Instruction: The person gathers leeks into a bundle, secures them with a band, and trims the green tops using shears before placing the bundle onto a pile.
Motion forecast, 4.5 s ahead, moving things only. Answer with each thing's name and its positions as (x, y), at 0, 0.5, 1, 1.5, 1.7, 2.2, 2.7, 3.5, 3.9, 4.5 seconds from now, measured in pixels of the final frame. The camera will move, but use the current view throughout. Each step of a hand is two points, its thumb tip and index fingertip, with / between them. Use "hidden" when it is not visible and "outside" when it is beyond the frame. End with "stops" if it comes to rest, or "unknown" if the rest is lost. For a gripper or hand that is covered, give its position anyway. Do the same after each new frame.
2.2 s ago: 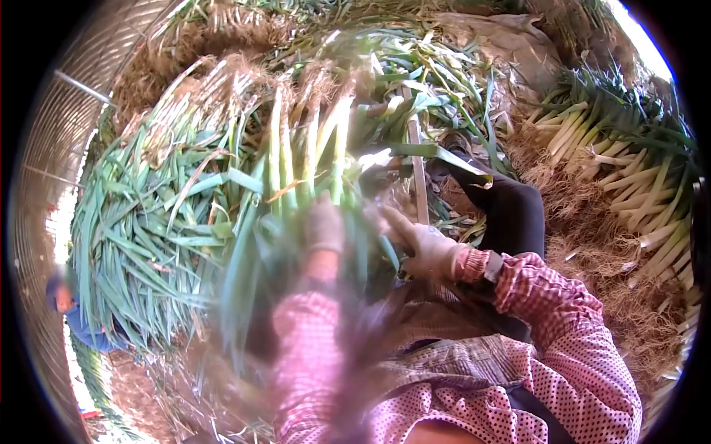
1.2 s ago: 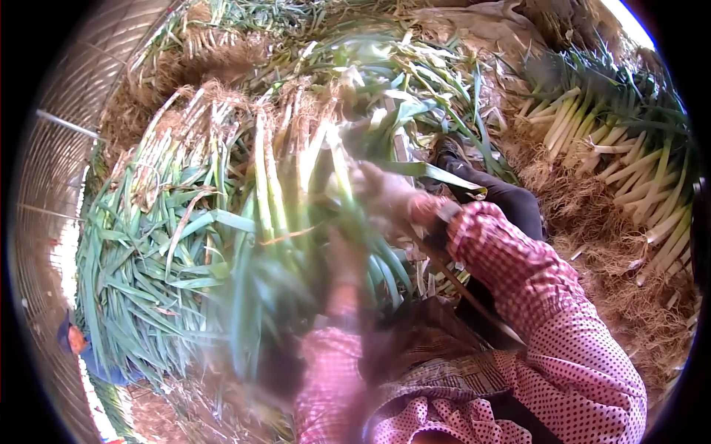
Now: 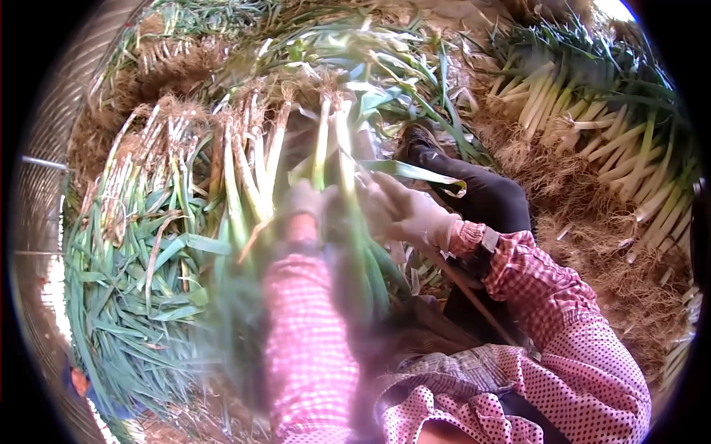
air nozzle tool with hose: (381, 200) (364, 255) (319, 152) (335, 306) (300, 242) (355, 206) (331, 158) (304, 223) (363, 269) (355, 260)
leek: (318, 178) (304, 222) (296, 209) (259, 299) (259, 299) hidden hidden hidden hidden hidden
leek: hidden (269, 205) (269, 205) (269, 205) (268, 220) (309, 210) (293, 233) stops
left hand: (332, 187)/(310, 183) (317, 239)/(303, 238) (316, 230)/(308, 223) (286, 277)/(273, 279) (291, 263)/(270, 268) (324, 229)/(306, 214) (352, 236)/(334, 216) (286, 243)/(278, 240) (259, 216)/(267, 214) (277, 217)/(278, 222)
right hand: (386, 236)/(375, 182) (380, 282)/(354, 231) (324, 177)/(322, 143) (361, 330)/(324, 283) (309, 268)/(288, 227) (367, 243)/(351, 187) (330, 196)/(330, 147) (325, 252)/(302, 213) (380, 296)/(345, 235) (373, 289)/(344, 231)

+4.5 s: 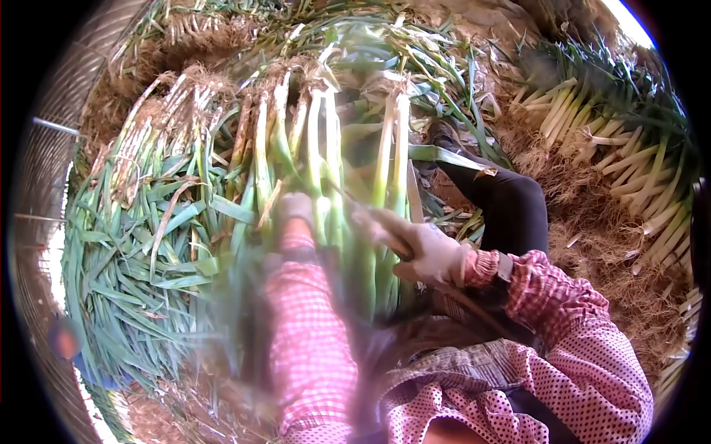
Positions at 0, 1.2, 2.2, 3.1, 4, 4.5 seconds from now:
air nozzle tool with hose: (387, 235) (363, 137) (430, 164) (375, 252) (326, 136) (329, 216)
leek: (334, 189) (349, 165) (384, 183) (346, 186) hidden hidden
left hand: (299, 193)/(298, 199) (353, 211)/(311, 203) (381, 217)/(356, 199) (315, 227)/(301, 228) (266, 179)/(264, 181) (285, 189)/(264, 191)
right hand: (401, 266)/(377, 206) (366, 161)/(364, 123) (432, 197)/(426, 144) (388, 279)/(362, 216) (345, 170)/(328, 137) (343, 242)/(320, 193)

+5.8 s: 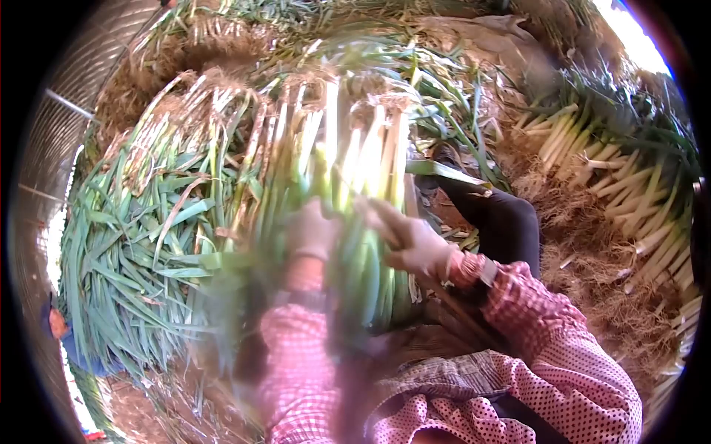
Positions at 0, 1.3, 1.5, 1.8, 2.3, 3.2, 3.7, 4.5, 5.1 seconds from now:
air nozzle tool with hose: (380, 224) (360, 152) (375, 198) (355, 161) (358, 197) (348, 216) (325, 166) (325, 195) (335, 235)
loose green leek leaf: hidden hidden hidden hidden hidden (310, 107) (295, 60) (324, 101) (324, 101)
left hand: (335, 214)/(324, 210) (342, 238)/(321, 235) (342, 235)/(321, 231) (341, 233)/(327, 224) (301, 209)/(284, 190) (289, 186)/(275, 185) (226, 67)/(258, 68) (316, 200)/(314, 191) (281, 243)/(277, 241)
right hand: (391, 264)/(375, 205) (355, 173)/(352, 147) (379, 211)/(364, 172) (356, 183)/(347, 153) (380, 220)/(355, 185) (376, 238)/(345, 204) (340, 185)/(325, 156) (346, 215)/(325, 185) (360, 256)/(328, 221)

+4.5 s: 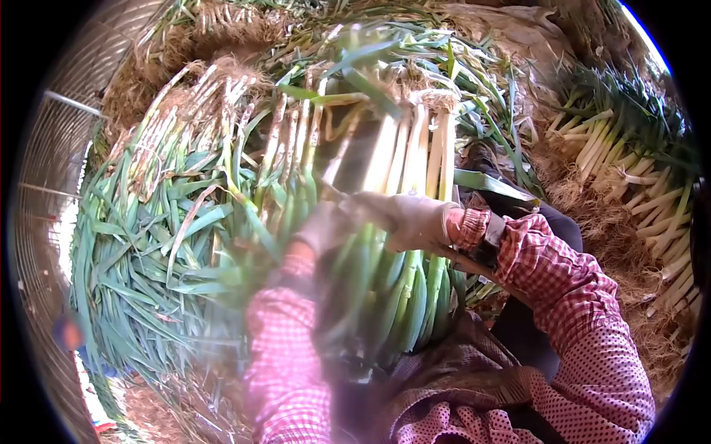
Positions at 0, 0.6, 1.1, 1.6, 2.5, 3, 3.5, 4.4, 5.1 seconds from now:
air nozzle tool with hose: (364, 211) (378, 260) (359, 220) (331, 142) (375, 238) (391, 288) (370, 335) (401, 245) (385, 245)
slender leek: hidden (320, 199) (319, 201) (321, 189) (307, 301) (348, 434) outside (368, 251) hidden
leek: hidden hidden hidden hidden hidden hidden hidden (299, 204) (323, 193)
left hand: (351, 212)/(347, 200) (310, 256)/(304, 253) (323, 248)/(313, 245) (332, 218)/(316, 219) (306, 340)/(317, 343) outside outside (273, 288)/(270, 280) (332, 214)/(319, 216)
right hand: (390, 236)/(363, 198) (406, 285)/(368, 242) (380, 258)/(363, 214) (335, 173)/(334, 137) (398, 274)/(377, 223) (375, 332)/(379, 218) (357, 339)/(334, 317) (413, 297)/(407, 227) (411, 277)/(384, 222)

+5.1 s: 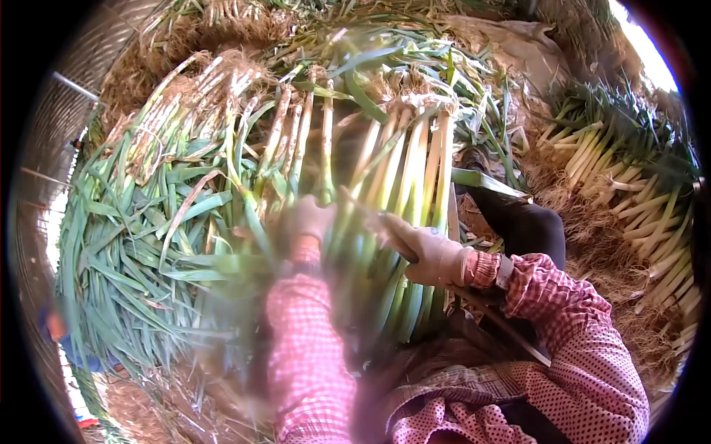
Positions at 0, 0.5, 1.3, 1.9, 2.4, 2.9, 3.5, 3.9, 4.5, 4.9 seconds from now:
air nozzle tool with hose: (387, 233) (344, 146) (320, 141) (336, 224) (334, 187) (312, 186) (349, 243) (317, 198) (310, 183) (334, 223)
leek: (327, 183) (319, 174) (309, 188) (302, 206) stops
leek: (295, 178) (295, 178) (295, 178) (292, 189) (303, 200) (289, 209) stops
left hand: (332, 206)/(318, 207) (331, 209)/(319, 199) (296, 200)/(292, 198) (291, 219)/(293, 217) (303, 249)/(300, 246) (278, 244)/(270, 237) (295, 241)/(283, 235) (277, 252)/(277, 241) (279, 260)/(279, 252) (296, 271)/(288, 263)
right hand: (411, 265)/(386, 211) (347, 171)/(350, 143) (328, 168)/(322, 151) (363, 254)/(336, 215) (346, 207)/(332, 174) (326, 212)/(310, 186) (369, 271)/(344, 223) (339, 232)/(319, 199) (320, 207)/(311, 185) (358, 252)/(336, 214)

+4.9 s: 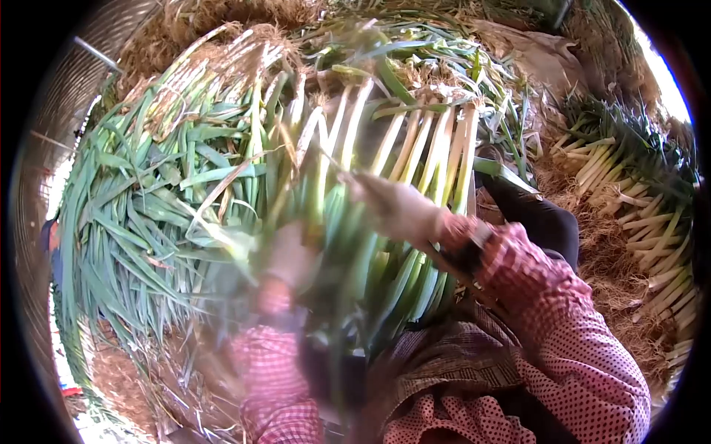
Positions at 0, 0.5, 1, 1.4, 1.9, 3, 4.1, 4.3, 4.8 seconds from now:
air nozzle tool with hose: (361, 191) (351, 216) (331, 168) (338, 211) (322, 217) (339, 173) (357, 125) (365, 106) (360, 146)
left hand: (314, 237)/(306, 229) (310, 219)/(304, 212) (317, 199)/(302, 198) (277, 211)/(278, 199) (269, 221)/(256, 227) (290, 202)/(283, 196) (330, 176)/(306, 174) (353, 169)/(318, 166) (353, 176)/(315, 161)
right hand: (382, 221)/(363, 183) (371, 242)/(354, 210) (343, 192)/(333, 159) (362, 229)/(330, 203) (345, 240)/(317, 208) (348, 205)/(342, 166) (365, 146)/(363, 125) (362, 125)/(366, 110) (364, 172)/(363, 149)

